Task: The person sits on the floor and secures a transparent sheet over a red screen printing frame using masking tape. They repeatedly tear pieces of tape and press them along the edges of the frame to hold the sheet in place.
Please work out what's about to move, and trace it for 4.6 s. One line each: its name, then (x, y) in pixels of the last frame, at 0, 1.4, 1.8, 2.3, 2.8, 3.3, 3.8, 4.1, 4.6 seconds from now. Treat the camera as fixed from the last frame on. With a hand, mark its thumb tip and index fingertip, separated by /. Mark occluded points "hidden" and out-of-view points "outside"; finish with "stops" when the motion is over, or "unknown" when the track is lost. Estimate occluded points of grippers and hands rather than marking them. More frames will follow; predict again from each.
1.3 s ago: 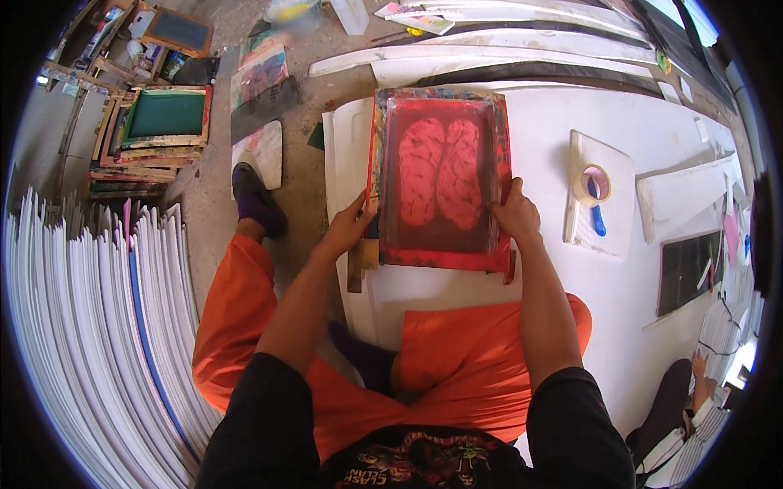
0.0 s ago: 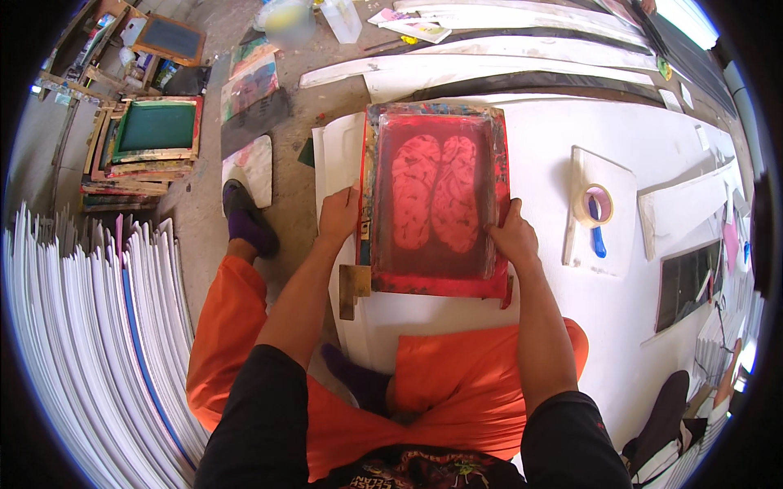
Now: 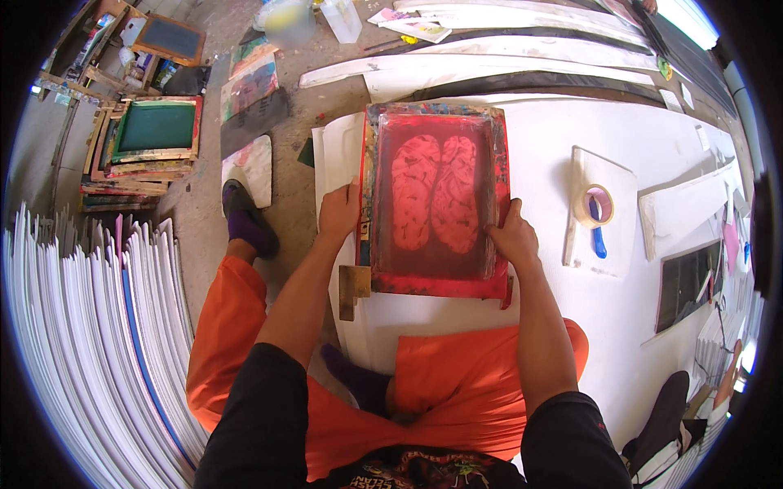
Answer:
roll of clear tape: (593, 204) (477, 202) (440, 209) (419, 216) (408, 238) (444, 247) (471, 260) (485, 258) (516, 257)
strip of clear tape: hidden hidden hidden hidden hidden (397, 239) (408, 251) (412, 252) (430, 257)
left hand: (366, 180)/(360, 190) (449, 192)/(459, 162) (402, 213)/(416, 192) (394, 216)/(389, 207) (383, 213)/(377, 215) (381, 217)/(376, 221) (371, 221)/(371, 227) (359, 229)/(357, 233) (360, 238)/(356, 242)
right hand: (489, 227)/(515, 206) (478, 236)/(487, 214) (442, 241)/(450, 217) (420, 247)/(422, 220) (413, 270)/(410, 229) (452, 277)/(453, 242) (471, 286)/(474, 256) (483, 286)/(488, 252) (505, 285)/(510, 250)

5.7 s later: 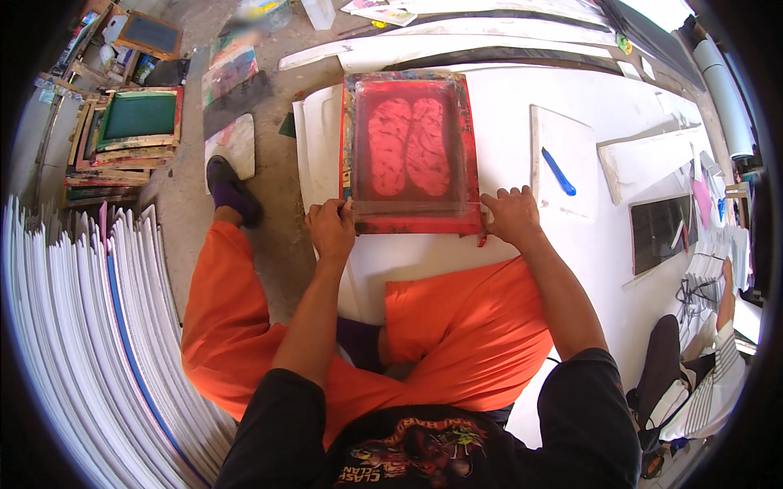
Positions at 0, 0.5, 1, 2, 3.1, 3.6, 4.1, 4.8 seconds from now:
roll of clear tape: (488, 214) (483, 207) (500, 199) (500, 199) (499, 198) (504, 192) (500, 192) (559, 161)
blue utility knife: (559, 172) (559, 172) (546, 168) (484, 215) (498, 203) (491, 193) (508, 193) (564, 168)
strip of clear tape: (414, 209) (416, 209) (411, 209) (413, 208) (410, 204) (404, 210) (345, 158) (376, 138)
left hand: (349, 205)/(342, 205) (349, 205)/(341, 204) (346, 204)/(339, 204) (345, 202)/(339, 201) (343, 190)/(337, 194) (334, 185)/(329, 192) (332, 146)/(327, 154) (373, 107)/(369, 113)
right hand: (483, 225)/(487, 198) (474, 235)/(487, 191) (545, 177)/(558, 170) (484, 229)/(493, 217) (489, 216)/(498, 197) (487, 200)/(491, 195) (490, 216)/(503, 192) (550, 176)/(561, 167)

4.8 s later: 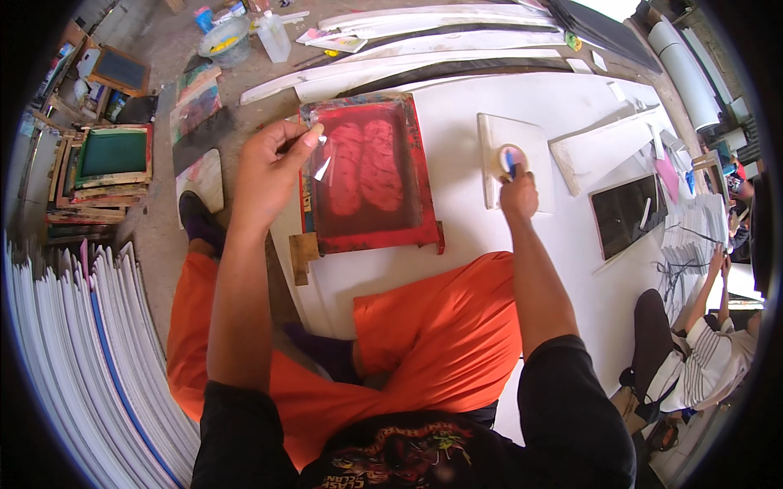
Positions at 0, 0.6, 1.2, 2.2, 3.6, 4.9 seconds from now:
roll of clear tape: (509, 163) (493, 157) (508, 163) stops
blue utility knife: (511, 167) (520, 196) stops
strip of clear tape: (322, 161) (331, 147) (344, 150) (365, 226) (375, 213) (353, 218)
left hand: (316, 134)/(314, 140) (326, 123)/(324, 130) (280, 135)/(280, 148) (308, 224)/(305, 232) (330, 220)/(330, 216) (316, 221)/(315, 219)
right hand: (503, 178)/(512, 168) (477, 161)/(499, 146) (402, 176)/(402, 172) (427, 216)/(421, 213) (424, 191)/(425, 184) (373, 215)/(362, 182)

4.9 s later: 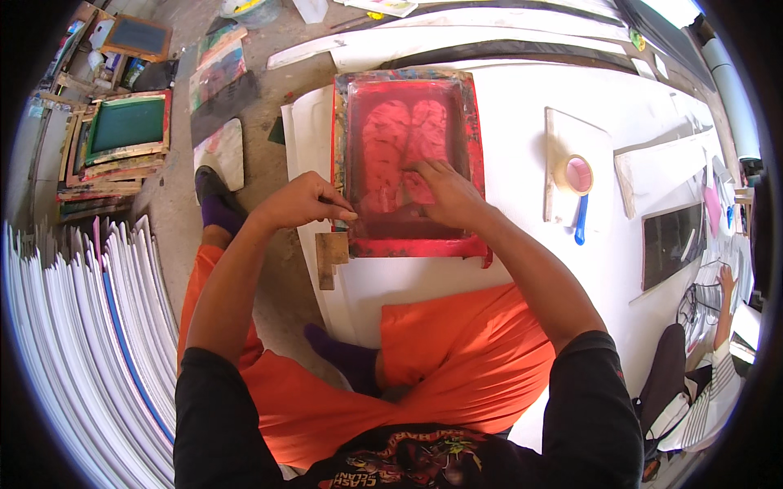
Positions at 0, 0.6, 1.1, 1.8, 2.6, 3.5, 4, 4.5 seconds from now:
strip of clear tape: (394, 216) (378, 223) (402, 211) (417, 218) (413, 214) (398, 228) (377, 225) (299, 228)
left hand: (350, 219)/(349, 215) (331, 225)/(336, 215) (343, 208)/(339, 207) (353, 200)/(354, 201) (353, 211)/(349, 202) (313, 206)/(314, 217) (281, 198)/(279, 210) (254, 222)/(243, 231)
right hand: (417, 213)/(408, 173) (405, 221)/(400, 211) (453, 209)/(451, 208) (482, 218)/(477, 217) (484, 200)/(485, 200) (487, 231)/(477, 243) (472, 233)/(453, 228) (363, 249)/(351, 196)

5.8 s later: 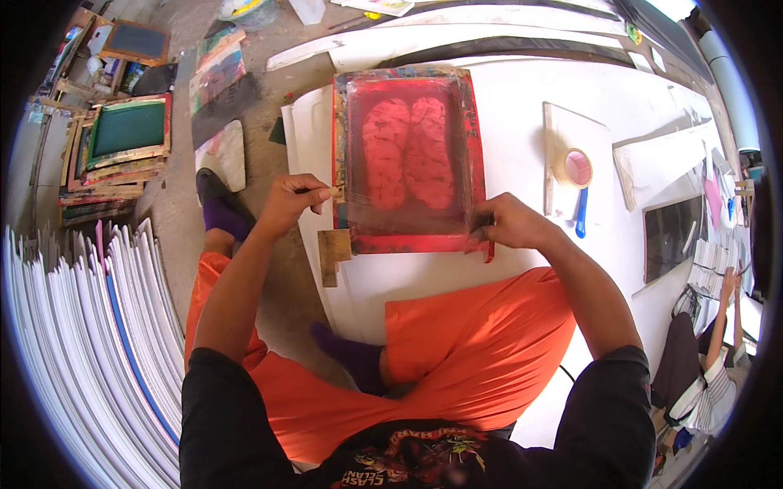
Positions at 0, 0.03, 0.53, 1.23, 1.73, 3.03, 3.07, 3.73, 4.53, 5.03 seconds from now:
strip of clear tape: (404, 219) (405, 219) (411, 207) (411, 221) (409, 214) (413, 230) (413, 230) (409, 231) (415, 237) (421, 242)
left hand: (327, 193)/(328, 196) (329, 192)/(330, 196) (342, 196)/(342, 194) (350, 235)/(354, 225) (344, 226)/(347, 215) (355, 238)/(348, 233) (356, 237)/(348, 233) (356, 257)/(348, 236) (375, 270)/(367, 230) (405, 267)/(407, 244)
right hand: (477, 234)/(475, 230) (478, 238)/(476, 234) (482, 211)/(481, 207) (476, 233)/(470, 221) (482, 206)/(476, 202) (474, 230)/(475, 231) (474, 232)/(476, 232) (471, 235)/(474, 236) (477, 263)/(465, 242) (466, 270)/(459, 247)

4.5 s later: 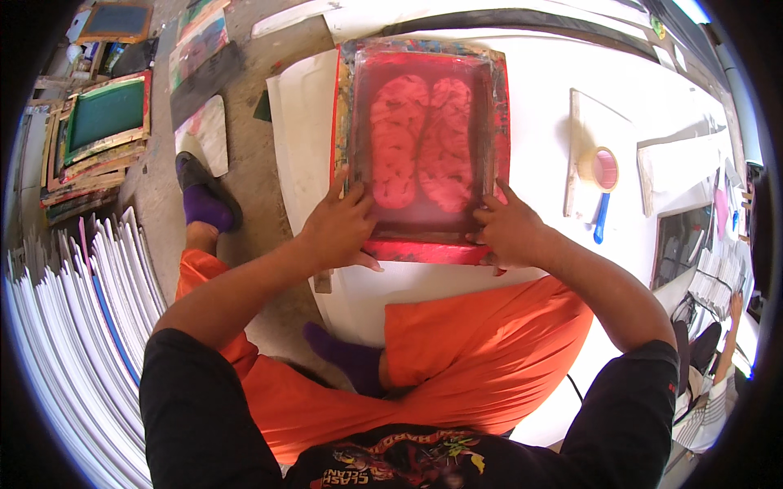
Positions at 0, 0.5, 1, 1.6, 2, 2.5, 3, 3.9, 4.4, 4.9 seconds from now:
left hand: (375, 269)/(366, 223) (407, 264)/(411, 238) (404, 262)/(389, 239) (377, 254)/(361, 236) (376, 256)/(358, 236) (368, 255)/(364, 238) (381, 260)/(368, 239) (364, 260)/(352, 233) (361, 256)/(349, 229) (364, 251)/(355, 227)
right hand: (487, 264)/(475, 239) (474, 268)/(468, 243) (468, 258)/(465, 246) (469, 257)/(467, 243) (468, 257)/(474, 242) (464, 266)/(470, 237) (468, 271)/(474, 242) (489, 264)/(485, 243) (472, 277)/(469, 231) (446, 253)/(446, 236)

